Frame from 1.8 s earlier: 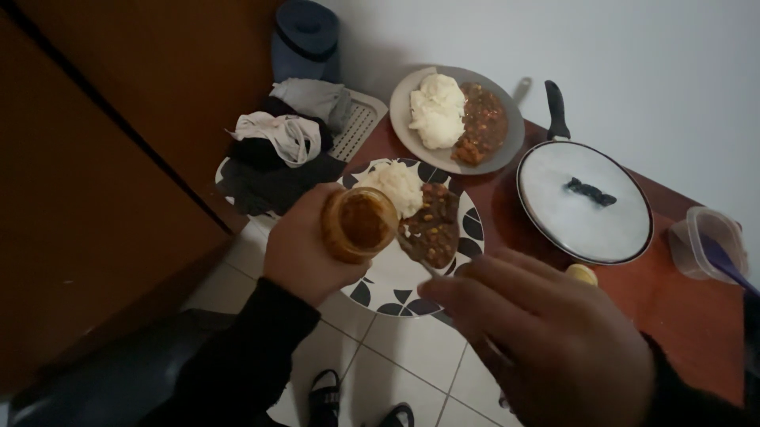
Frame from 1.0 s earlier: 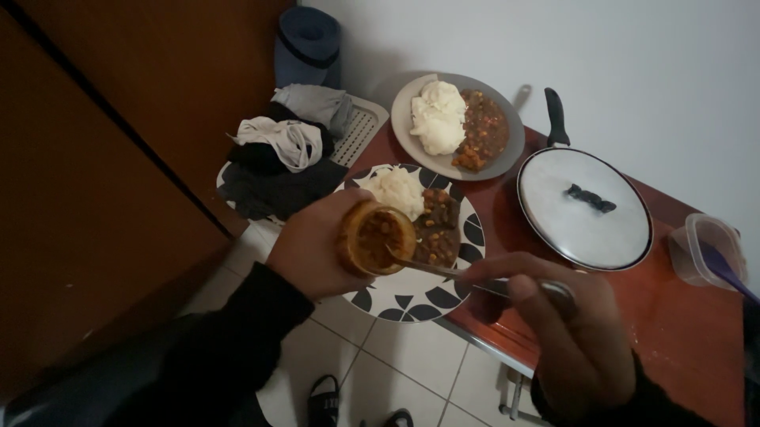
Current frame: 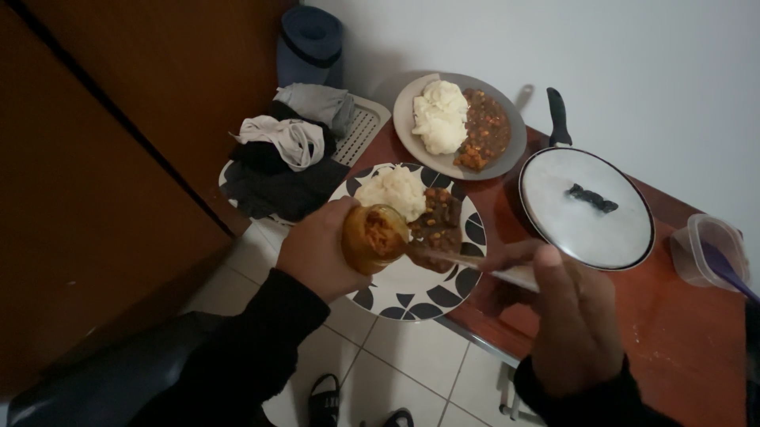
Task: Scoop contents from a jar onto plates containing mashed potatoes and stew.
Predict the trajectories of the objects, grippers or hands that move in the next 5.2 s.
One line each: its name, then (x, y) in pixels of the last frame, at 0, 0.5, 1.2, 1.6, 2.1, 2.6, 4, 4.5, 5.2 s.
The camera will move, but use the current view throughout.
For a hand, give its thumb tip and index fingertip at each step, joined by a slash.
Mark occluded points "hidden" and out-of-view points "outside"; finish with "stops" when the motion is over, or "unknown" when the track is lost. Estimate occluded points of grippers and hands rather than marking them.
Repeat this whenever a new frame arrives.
glass jar of orange relish: hidden hidden (327, 232) (310, 238) (313, 238) (314, 238) (317, 237) (323, 245) (337, 277)
metal fork: (469, 261) (458, 250) (483, 264) (436, 303) (415, 306) (416, 309) (415, 307) (472, 259) (392, 300)
right hand: (550, 244)/(488, 267) (553, 233)/(503, 249) (575, 264)/(532, 275) (476, 321)/(458, 310) (441, 349)/(424, 319) (442, 351)/(428, 321) (448, 355)/(435, 332) (575, 272)/(533, 274) (427, 354)/(406, 321)

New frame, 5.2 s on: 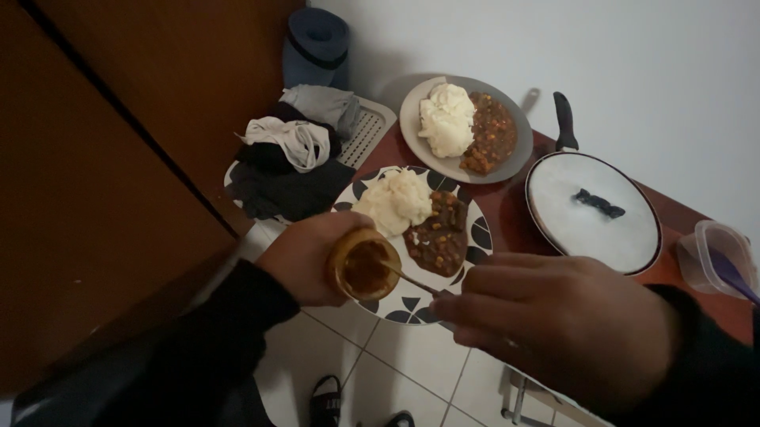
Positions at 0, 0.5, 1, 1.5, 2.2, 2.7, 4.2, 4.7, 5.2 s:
glass jar of orange relish: (363, 264) (370, 257) (371, 246) (357, 235) (325, 233) (326, 233) (360, 243) (371, 250) (367, 242)
metal fork: (425, 287) (469, 270) (477, 256) (492, 248) (440, 283) (430, 293) (467, 273) (465, 289) (485, 252)
left hand: (368, 297)/(372, 225) (370, 299)/(374, 228) (370, 291)/(368, 225) (359, 283)/(353, 219) (333, 277)/(319, 219) (334, 277)/(321, 215) (378, 285)/(363, 213) (380, 293)/(374, 211) (374, 283)/(365, 209)
right hand: (460, 342)/(438, 309) (512, 241)/(479, 271) (562, 225)/(510, 254) (573, 232)/(528, 250) (472, 295)/(457, 294) (455, 317)/(446, 306) (566, 257)/(508, 286) (556, 263)/(499, 295) (588, 227)/(536, 255)

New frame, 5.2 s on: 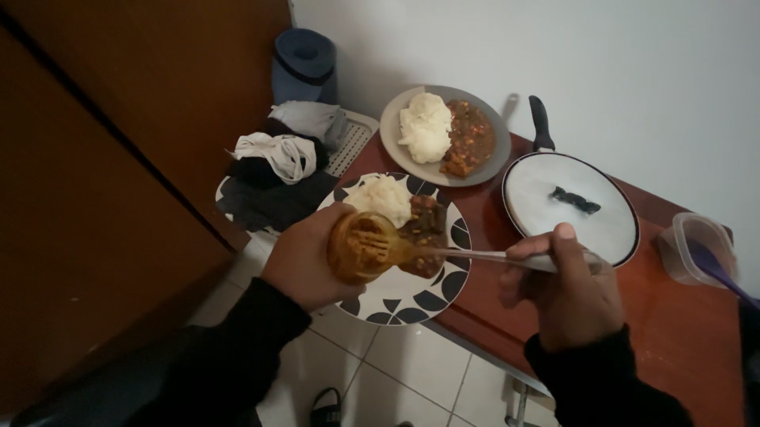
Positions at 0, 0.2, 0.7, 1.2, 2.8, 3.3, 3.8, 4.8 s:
glass jar of orange relish: (361, 248) (374, 229) (429, 157) (431, 123) (758, 111) outside (753, 268) (651, 269)
metal fork: (473, 254) (477, 242) (565, 172) (508, 192) hidden hidden hidden (652, 343)
left hand: (369, 287)/(358, 217) (374, 275)/(362, 209) (417, 221)/(396, 164) (413, 203)/(398, 153) (621, 267)/(615, 209) (629, 318)/(623, 249) (589, 350)/(579, 283) (581, 355)/(588, 288)
right hand: (566, 225)/(521, 255) (571, 223)/(528, 246) (652, 185)/(607, 190) (527, 206)/(518, 195) unknown

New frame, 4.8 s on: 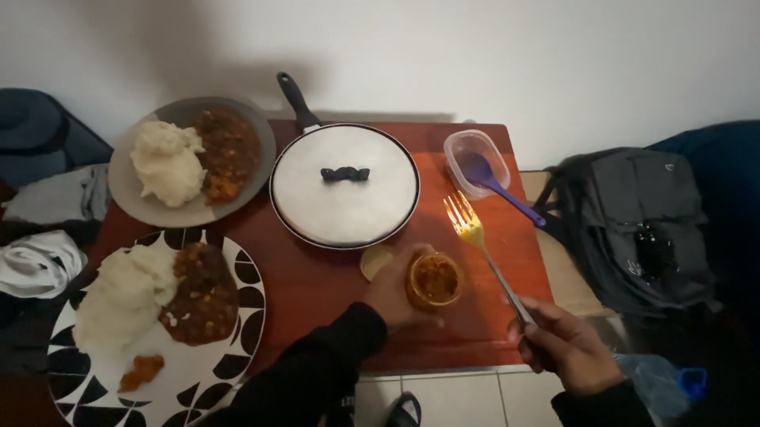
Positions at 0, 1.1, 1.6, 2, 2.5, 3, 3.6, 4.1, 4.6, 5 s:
glass jar of orange relish: (433, 281) (434, 280) (434, 280) (434, 280) (480, 310) (486, 305) (483, 308) (480, 311) (491, 303) (483, 308)
metal fork: (495, 270) (507, 281) (499, 273) (490, 278) (500, 255) (504, 258) (508, 258) (507, 260) (508, 258) (482, 253)
red jar lid with gold underside: (376, 261) hidden (439, 264) (452, 283) (463, 301) (475, 298) (477, 293) (475, 294) (484, 291) (486, 290)
left hand: (440, 323)/(427, 249) (384, 279)/(389, 261) (441, 295)/(420, 240) (448, 314)/(441, 263) (436, 310)/(467, 279) (461, 312)/(462, 274) (466, 318)/(456, 266) (458, 311)/(455, 276) (475, 315)/(465, 273) (484, 316)/(474, 265)
right hand: (531, 330)/(514, 302) (543, 340)/(524, 318) (505, 320)/(498, 306) (492, 320)/(490, 309) (462, 318)/(485, 291) (461, 318)/(486, 293) (458, 320)/(489, 291) (459, 317)/(488, 289) (469, 313)/(496, 291) (484, 320)/(519, 295)

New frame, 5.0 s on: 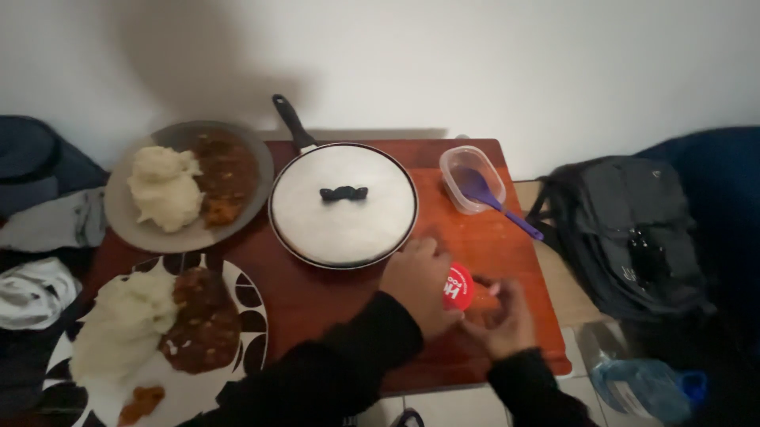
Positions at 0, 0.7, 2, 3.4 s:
glass jar of orange relish: (451, 304) (305, 314) hidden hidden
metal fork: (454, 253) (383, 240) hidden hidden
red jar lid with gold underside: (456, 287) (321, 277) hidden hidden
left hand: (457, 315)/(445, 265) (301, 370)/(269, 316) unknown
right hand: (462, 321)/(494, 293) (433, 283)/(426, 277) unknown

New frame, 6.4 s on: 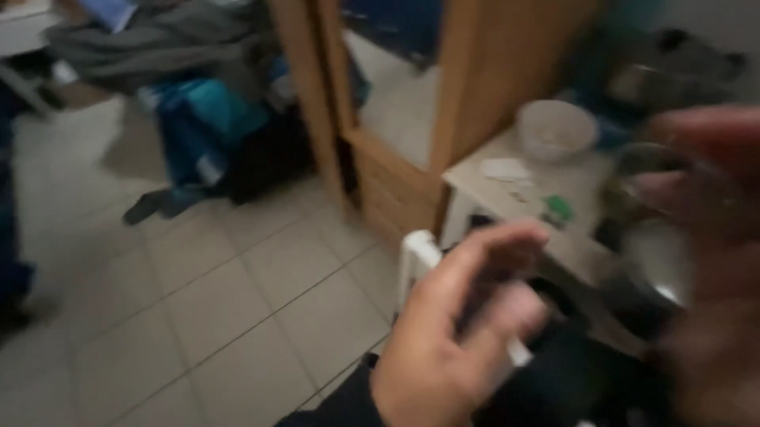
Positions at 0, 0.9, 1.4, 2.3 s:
left hand: (536, 307)/(553, 245) outside outside unknown

